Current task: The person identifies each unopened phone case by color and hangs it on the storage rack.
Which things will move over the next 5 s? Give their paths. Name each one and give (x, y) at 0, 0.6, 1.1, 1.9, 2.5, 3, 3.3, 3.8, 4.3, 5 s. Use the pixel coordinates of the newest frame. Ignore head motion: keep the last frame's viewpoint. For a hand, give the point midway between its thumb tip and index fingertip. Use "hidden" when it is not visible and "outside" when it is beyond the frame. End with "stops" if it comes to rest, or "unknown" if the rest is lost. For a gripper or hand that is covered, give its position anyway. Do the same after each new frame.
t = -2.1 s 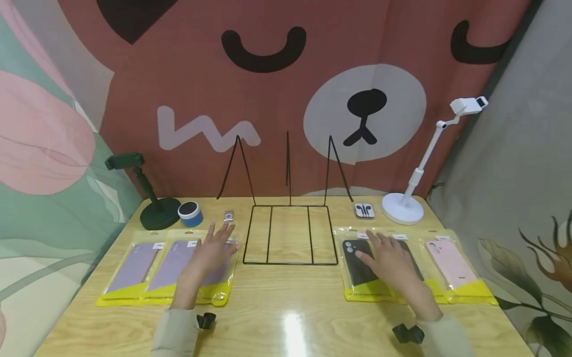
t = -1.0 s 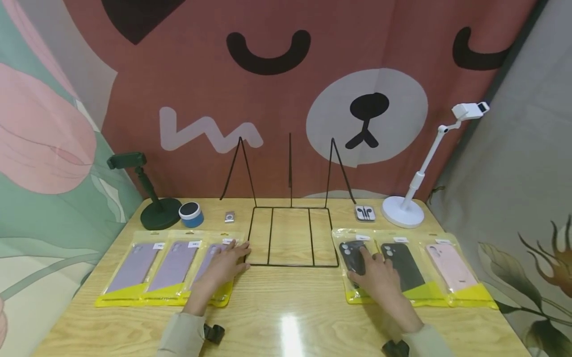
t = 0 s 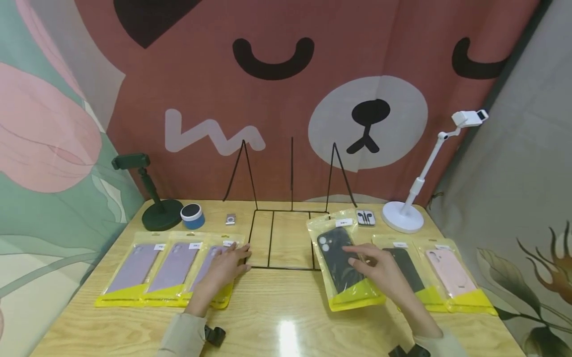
black phone case in yellow pouch: (343, 260) (300, 243) (294, 230) (295, 183) (283, 174) stops
black phone case in yellow pouch: (407, 270) (407, 270) (407, 270) (407, 270) (407, 270) (407, 270) (402, 272) (402, 272) (397, 266) (340, 261)
right hand: (348, 254) (315, 248) (310, 232) (305, 185) (353, 220) (398, 268) (397, 266) (401, 262) (399, 258) (348, 262)

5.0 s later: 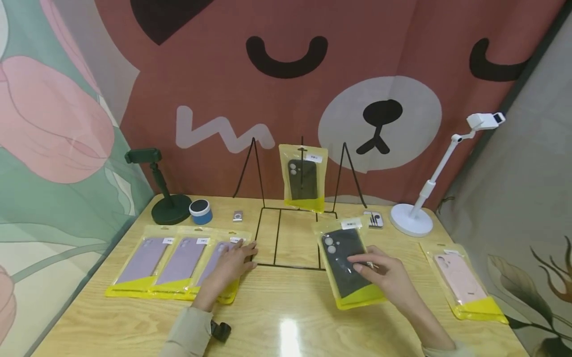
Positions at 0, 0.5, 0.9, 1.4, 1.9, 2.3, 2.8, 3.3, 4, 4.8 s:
black phone case in yellow pouch: (348, 262) (310, 233) (305, 227) (304, 231) (302, 229) (303, 226) (300, 207) (299, 190) stops
right hand: (355, 263) (320, 241) (314, 232) (313, 237) (310, 232) (310, 229) (307, 211) (310, 201) unknown

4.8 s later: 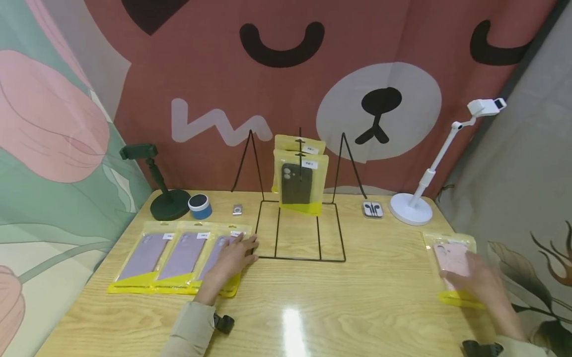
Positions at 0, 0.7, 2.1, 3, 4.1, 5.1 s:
pink phone case in yellow pouch: (456, 267) (408, 246) (374, 239) (346, 180) stops
right hand: (460, 261) (422, 247) (388, 242) (357, 189) (341, 251) (341, 250)

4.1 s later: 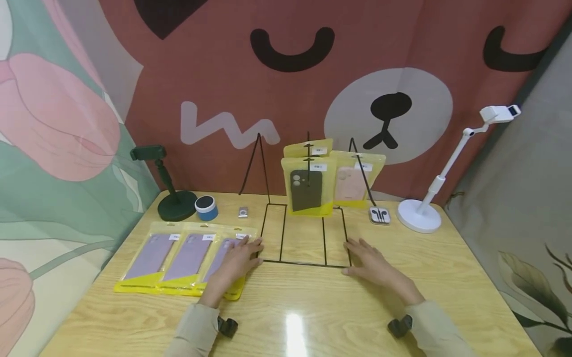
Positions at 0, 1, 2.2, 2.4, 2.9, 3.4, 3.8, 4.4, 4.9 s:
purple phone case in yellow pouch: (151, 256) (151, 256) (151, 256) (152, 253) (146, 229) (198, 226) (230, 234) (246, 208) (257, 177)
left hand: (265, 254) (258, 249) (153, 244) (152, 243) (137, 221) (177, 225) (214, 230) (233, 202) (241, 182)

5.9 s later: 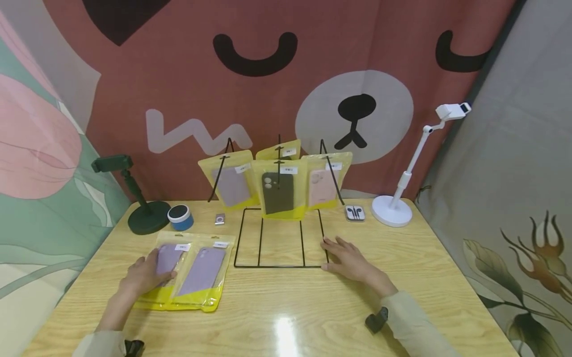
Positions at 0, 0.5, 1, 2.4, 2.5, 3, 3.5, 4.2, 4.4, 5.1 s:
purple phone case in yellow pouch: (164, 270) (161, 266) (143, 243) (203, 243) (201, 244) (207, 233) (226, 197) (230, 193) stops
left hand: (168, 263) (158, 257) (134, 234) (187, 245) (186, 245) (195, 234) (218, 202) (207, 259) (209, 267) (197, 260)

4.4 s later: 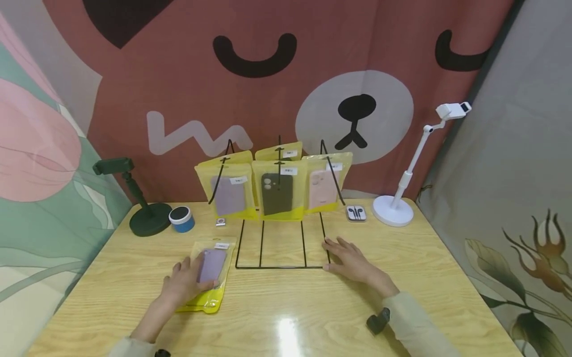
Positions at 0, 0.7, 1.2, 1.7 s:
purple phone case in yellow pouch: (206, 273) (202, 273) (169, 254) (188, 248)
left hand: (211, 268) (199, 261) (156, 245) (164, 249)

